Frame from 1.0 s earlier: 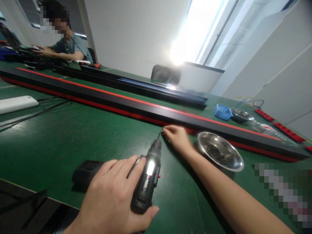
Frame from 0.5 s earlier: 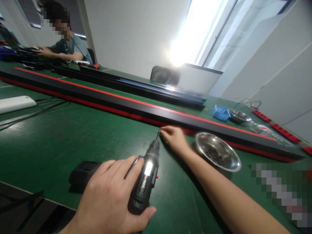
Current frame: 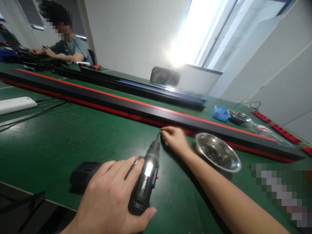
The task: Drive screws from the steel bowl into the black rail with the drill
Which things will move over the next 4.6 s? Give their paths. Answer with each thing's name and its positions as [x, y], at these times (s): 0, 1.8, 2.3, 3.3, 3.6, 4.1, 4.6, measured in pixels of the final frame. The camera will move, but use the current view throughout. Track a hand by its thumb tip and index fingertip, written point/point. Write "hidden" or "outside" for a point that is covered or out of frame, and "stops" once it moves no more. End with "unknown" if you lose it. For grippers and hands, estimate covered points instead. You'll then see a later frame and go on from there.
left hand: [146, 201]/[144, 164] [148, 201]/[146, 164] [147, 199]/[146, 164] [149, 202]/[146, 163] [146, 199]/[145, 163] [149, 201]/[146, 165] [152, 202]/[147, 163]

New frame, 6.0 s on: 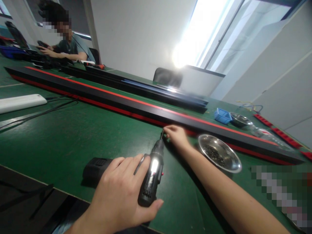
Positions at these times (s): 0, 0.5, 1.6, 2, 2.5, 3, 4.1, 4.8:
black cordless drill: [152, 174] [153, 174] [155, 163] [155, 155] [155, 156] [153, 168] [152, 177] [152, 178]
left hand: [156, 195]/[152, 161] [155, 196]/[151, 161] [162, 185]/[154, 152] [163, 177]/[155, 147] [159, 173]/[155, 148] [151, 187]/[153, 155] [150, 200]/[152, 163] [150, 199]/[152, 163]
right hand: [164, 128]/[163, 130] [166, 128]/[164, 131] [166, 131]/[165, 130] [194, 136]/[191, 138] [208, 153]/[206, 154] [206, 141]/[205, 141] [168, 132]/[168, 138] [167, 131]/[166, 134]

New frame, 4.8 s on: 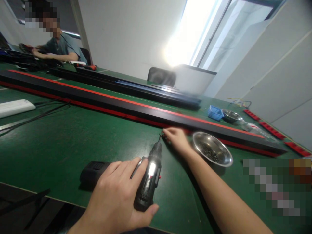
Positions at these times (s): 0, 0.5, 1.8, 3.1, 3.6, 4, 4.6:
black cordless drill: [149, 177] [150, 177] [149, 172] [149, 155] [147, 172] stops
left hand: [148, 199]/[148, 163] [149, 200]/[149, 164] [154, 195]/[149, 159] [154, 173]/[149, 146] [146, 191]/[147, 158] [145, 193]/[147, 161] [145, 194]/[147, 161]
right hand: [163, 130]/[162, 133] [163, 130]/[161, 134] [172, 128]/[170, 131] [169, 137]/[164, 129] [162, 136]/[160, 136] [166, 131]/[165, 130] [164, 134]/[162, 129]

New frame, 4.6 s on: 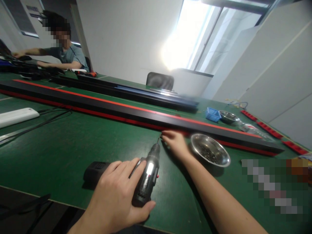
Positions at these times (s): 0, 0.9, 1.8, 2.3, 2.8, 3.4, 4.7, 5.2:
black cordless drill: [147, 175] [148, 175] [150, 159] [150, 158] [148, 177] [149, 180] stops
left hand: [146, 197]/[147, 164] [146, 196]/[148, 164] [155, 175]/[150, 150] [155, 175]/[150, 150] [147, 196]/[147, 163] [151, 202]/[146, 166] stops
right hand: [163, 137]/[161, 132] [163, 138]/[159, 131] [204, 146]/[205, 148] [202, 151]/[201, 153] [194, 134]/[194, 136] [160, 133]/[159, 134] [161, 134]/[160, 138] [161, 133]/[158, 134]

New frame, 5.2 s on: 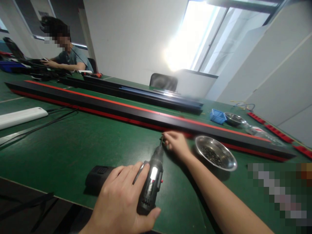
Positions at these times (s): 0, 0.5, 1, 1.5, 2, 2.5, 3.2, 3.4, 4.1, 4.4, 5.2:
black cordless drill: [151, 181] [151, 181] [151, 181] [151, 180] [152, 180] [153, 172] [155, 158] [155, 159] [153, 177] stops
left hand: [153, 202]/[150, 167] [153, 202]/[150, 167] [152, 202]/[150, 167] [152, 201]/[150, 167] [153, 203]/[150, 167] [158, 195]/[152, 162] [161, 177]/[153, 151] [161, 178]/[153, 151] [154, 196]/[151, 164] stops
right hand: [164, 134]/[162, 135] [164, 135]/[162, 135] [164, 136]/[161, 135] [164, 136]/[162, 135] [164, 136]/[161, 135] [189, 126]/[188, 128] [202, 154]/[203, 155] [203, 153]/[203, 155] [194, 135]/[195, 136] [170, 131]/[168, 132] [163, 132]/[162, 136]

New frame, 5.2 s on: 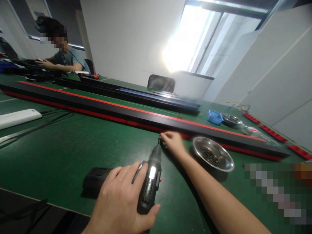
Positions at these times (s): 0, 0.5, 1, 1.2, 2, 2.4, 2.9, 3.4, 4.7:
black cordless drill: [151, 180] [151, 180] [151, 180] [151, 180] [153, 161] [152, 161] [150, 172] [150, 177] [151, 178]
left hand: [151, 199]/[149, 168] [150, 199]/[150, 167] [150, 198]/[149, 167] [150, 198]/[149, 167] [157, 177]/[152, 154] [157, 178]/[151, 152] [154, 191]/[150, 160] [150, 194]/[149, 164] [156, 198]/[149, 164]
right hand: [161, 134]/[160, 137] [162, 134]/[160, 137] [163, 133]/[160, 134] [162, 134]/[159, 135] [201, 140]/[203, 146] [199, 153]/[198, 149] [200, 152]/[200, 153] [200, 148]/[202, 151] [158, 132]/[159, 134]

